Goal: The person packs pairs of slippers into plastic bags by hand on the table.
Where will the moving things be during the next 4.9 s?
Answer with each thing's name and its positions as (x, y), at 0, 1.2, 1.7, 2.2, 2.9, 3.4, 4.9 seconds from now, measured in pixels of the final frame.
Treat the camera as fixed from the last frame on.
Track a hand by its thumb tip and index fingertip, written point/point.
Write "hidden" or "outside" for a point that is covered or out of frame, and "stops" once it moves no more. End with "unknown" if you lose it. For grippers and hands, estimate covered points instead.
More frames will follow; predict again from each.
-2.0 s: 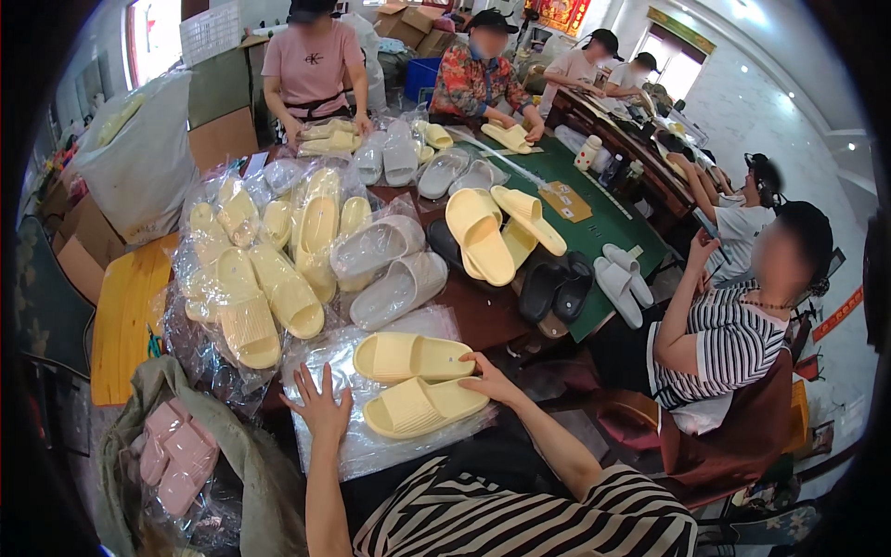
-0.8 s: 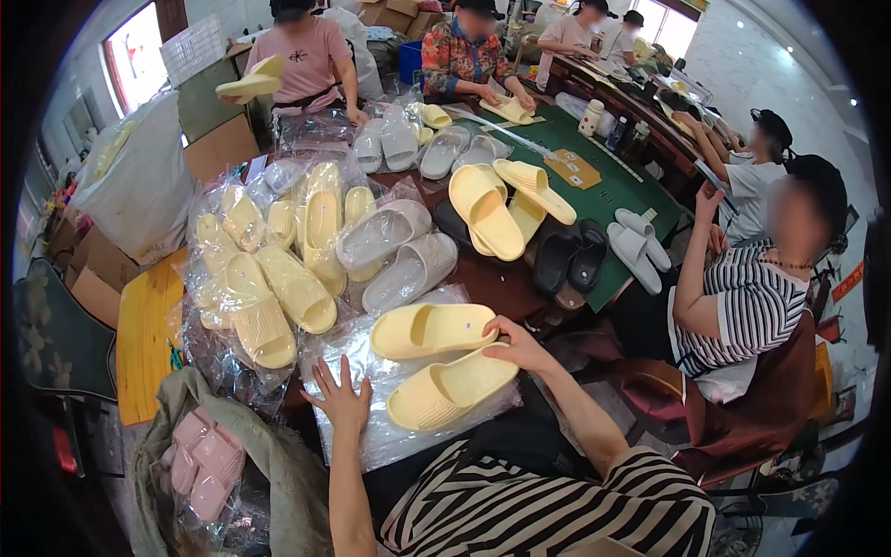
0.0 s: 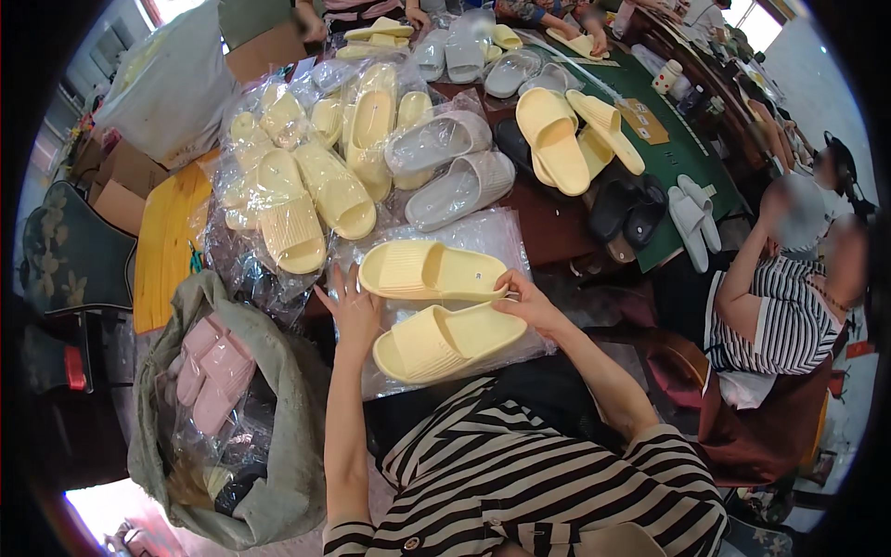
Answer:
left hand: (377, 293)/(366, 271) (383, 324)/(363, 299) (373, 318)/(366, 298) (379, 339)/(362, 310) (374, 340)/(360, 312) (367, 333)/(348, 305) (374, 304)/(357, 283)
right hand: (493, 307)/(495, 291) (434, 308)/(428, 301) (438, 293)/(431, 287) (445, 298)/(434, 287) (438, 299)/(431, 296) (448, 304)/(437, 296) (473, 307)/(462, 256)

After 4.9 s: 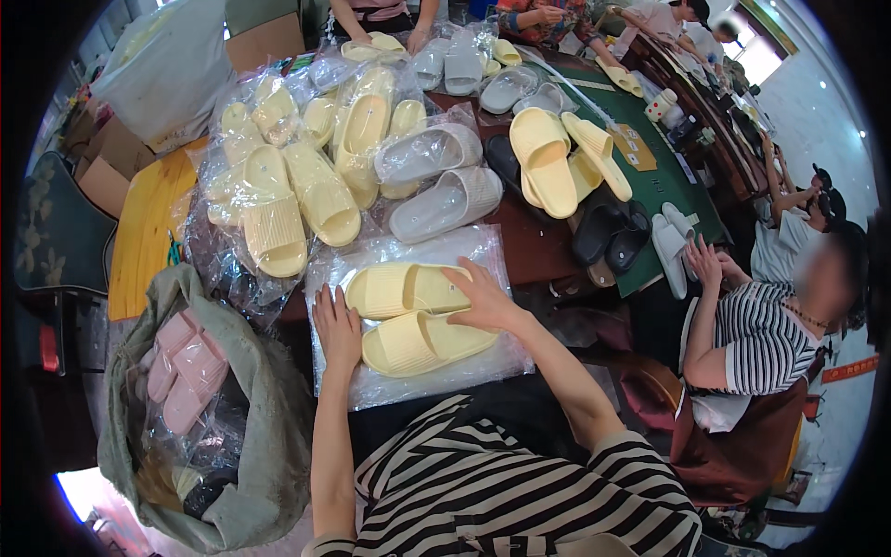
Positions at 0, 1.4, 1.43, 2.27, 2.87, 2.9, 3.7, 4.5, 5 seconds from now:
pair of yellow slippers: (418, 316) (431, 312) (432, 309) (434, 306) (433, 307) (431, 308) (518, 265) (553, 210) (462, 289)
pair of yellow slippers: (298, 202) (298, 202) (298, 202) (296, 202) (287, 210) (285, 215) (379, 302) (384, 310) (372, 311)
clear plastic bag: (298, 207) (298, 207) (298, 207) (296, 205) (288, 210) (286, 215) (399, 295) (400, 306) (394, 305)
left hand: (353, 311)/(337, 288) (355, 313)/(338, 289) (356, 313)/(340, 288) (294, 268)/(298, 267) (276, 267)/(272, 252) (271, 273)/(270, 257) (313, 283)/(342, 282) (344, 312)/(337, 280) (338, 306)/(312, 290)
right hand: (452, 322)/(445, 271) (479, 317)/(477, 305) (481, 315)/(480, 303) (483, 316)/(479, 302) (482, 317)/(480, 304) (482, 317)/(479, 304) (568, 290)/(569, 279) (608, 254)/(614, 238) (508, 308)/(505, 293)

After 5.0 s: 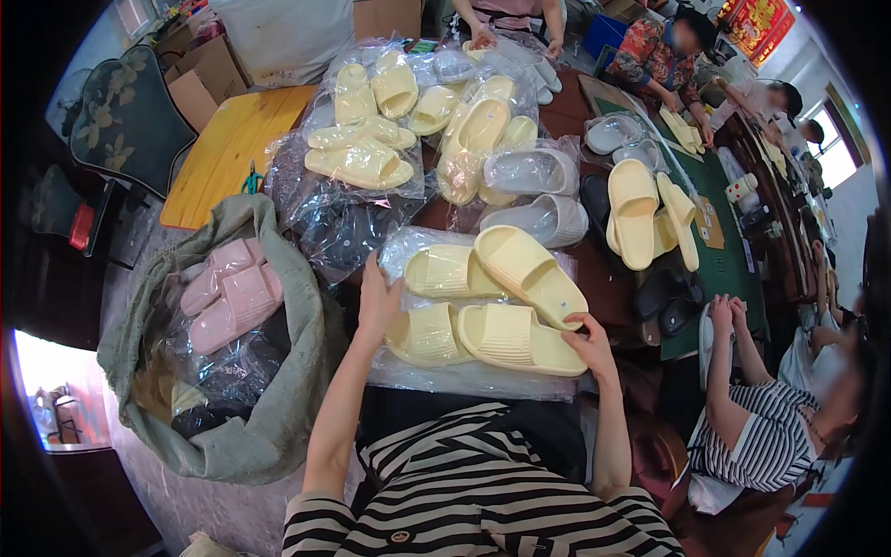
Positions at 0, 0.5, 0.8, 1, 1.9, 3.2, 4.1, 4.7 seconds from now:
left hand: (407, 286)/(384, 263) (424, 288)/(411, 256) (424, 289)/(413, 259) (426, 294)/(415, 266) (439, 295)/(426, 265) (427, 297)/(423, 276) (600, 523)/(724, 403) (411, 322)/(423, 289)

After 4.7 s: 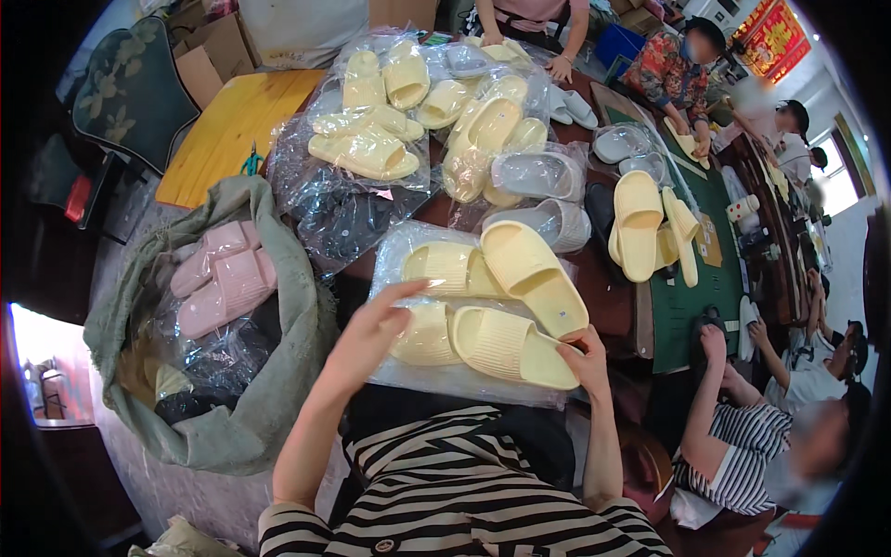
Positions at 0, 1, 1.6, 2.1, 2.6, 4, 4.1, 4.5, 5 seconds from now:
pair of yellow slippers: (526, 311) (533, 312) (665, 288) (655, 325) (648, 302) (647, 287) stops
clear plastic bag: (459, 302) (459, 302) (459, 302) (459, 302) (459, 302) (472, 307) stops
left hand: (410, 320)/(424, 286) (379, 287)/(374, 286) (378, 286)/(370, 284) (375, 286)/(367, 282) (375, 289)/(366, 285) (378, 282)/(372, 279) (379, 283)/(372, 281) (403, 278)/(402, 256) (412, 293)/(410, 260)
right hand: (558, 350)/(563, 340) (558, 351)/(563, 335) (645, 344)/(656, 345) (640, 346)/(644, 353) (635, 313)/(640, 322) (562, 319)/(568, 320) (561, 319)/(565, 321) (569, 316)/(571, 316) (541, 318)/(540, 300)

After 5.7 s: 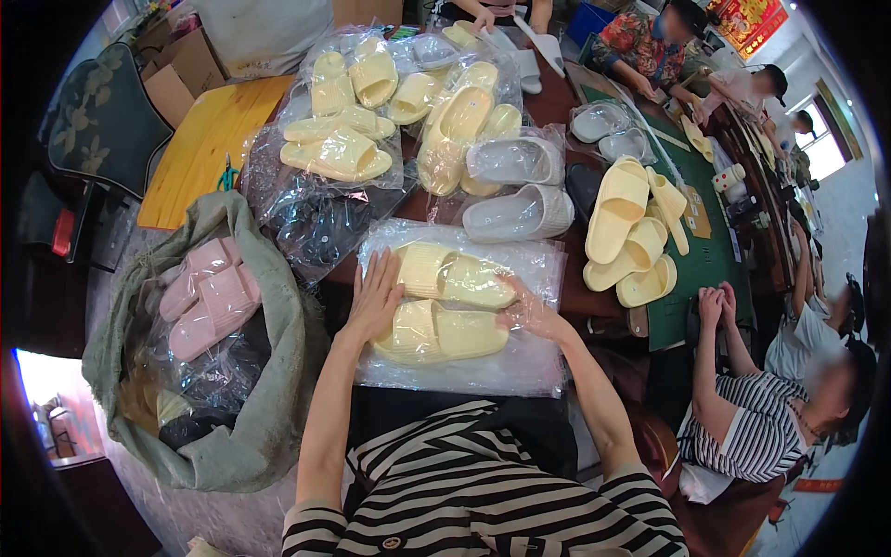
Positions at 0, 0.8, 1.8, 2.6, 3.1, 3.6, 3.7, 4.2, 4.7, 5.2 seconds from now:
pair of yellow slippers: (445, 304) (491, 301) (615, 254) (653, 201) (638, 197) stops
right hand: (496, 319)/(496, 281) (538, 327)/(536, 308) (638, 306)/(646, 290) (654, 230)/(663, 227) (642, 234)/(659, 228) (462, 359)/(452, 317) (463, 358)/(454, 314) (407, 379)/(380, 354) (406, 375)/(382, 346) (500, 194)/(507, 166)

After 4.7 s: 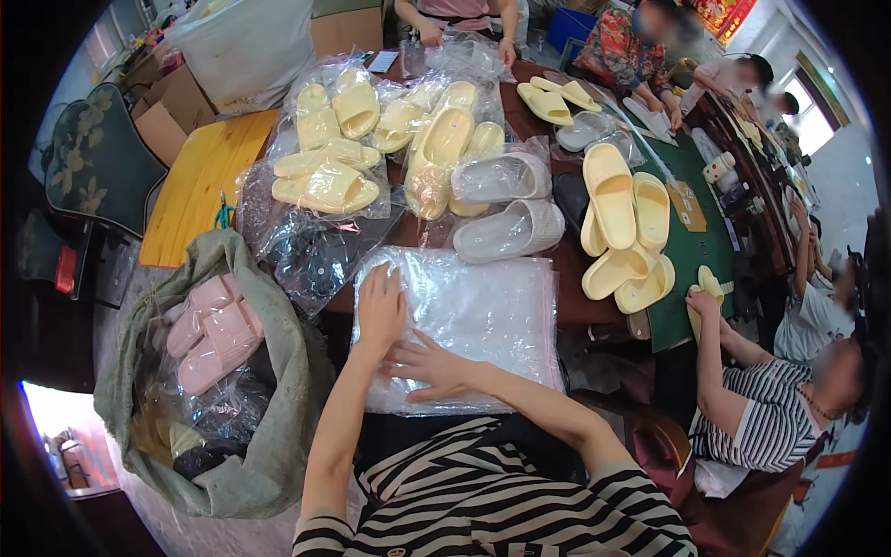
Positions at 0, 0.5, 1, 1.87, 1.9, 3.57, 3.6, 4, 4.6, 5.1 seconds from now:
pair of grey slippers: (505, 205) (505, 205) (500, 196) (458, 322) (457, 324) (438, 318) (440, 317) (442, 320) (480, 318) (489, 325)
clear plastic bag: (501, 202) (501, 202) (491, 194) (472, 320) (470, 321) (451, 319) (451, 319) (453, 320) (463, 321) (463, 325)
left hand: (405, 298)/(398, 271) (404, 304)/(391, 275) (406, 303)/(394, 274) (361, 295)/(378, 280) (371, 299)/(379, 283) (371, 309)/(367, 280) (371, 308)/(367, 279) (369, 315)/(374, 283) (384, 313)/(381, 281) (398, 321)/(389, 292)
right hand: (409, 398)/(384, 371) (485, 214)/(489, 186) (529, 155)/(523, 150) (530, 278)/(527, 286) (527, 286)/(524, 294) (496, 345)/(488, 309) (497, 347)/(487, 312) (501, 346)/(493, 318) (529, 345)/(530, 317) (536, 346)/(538, 325)

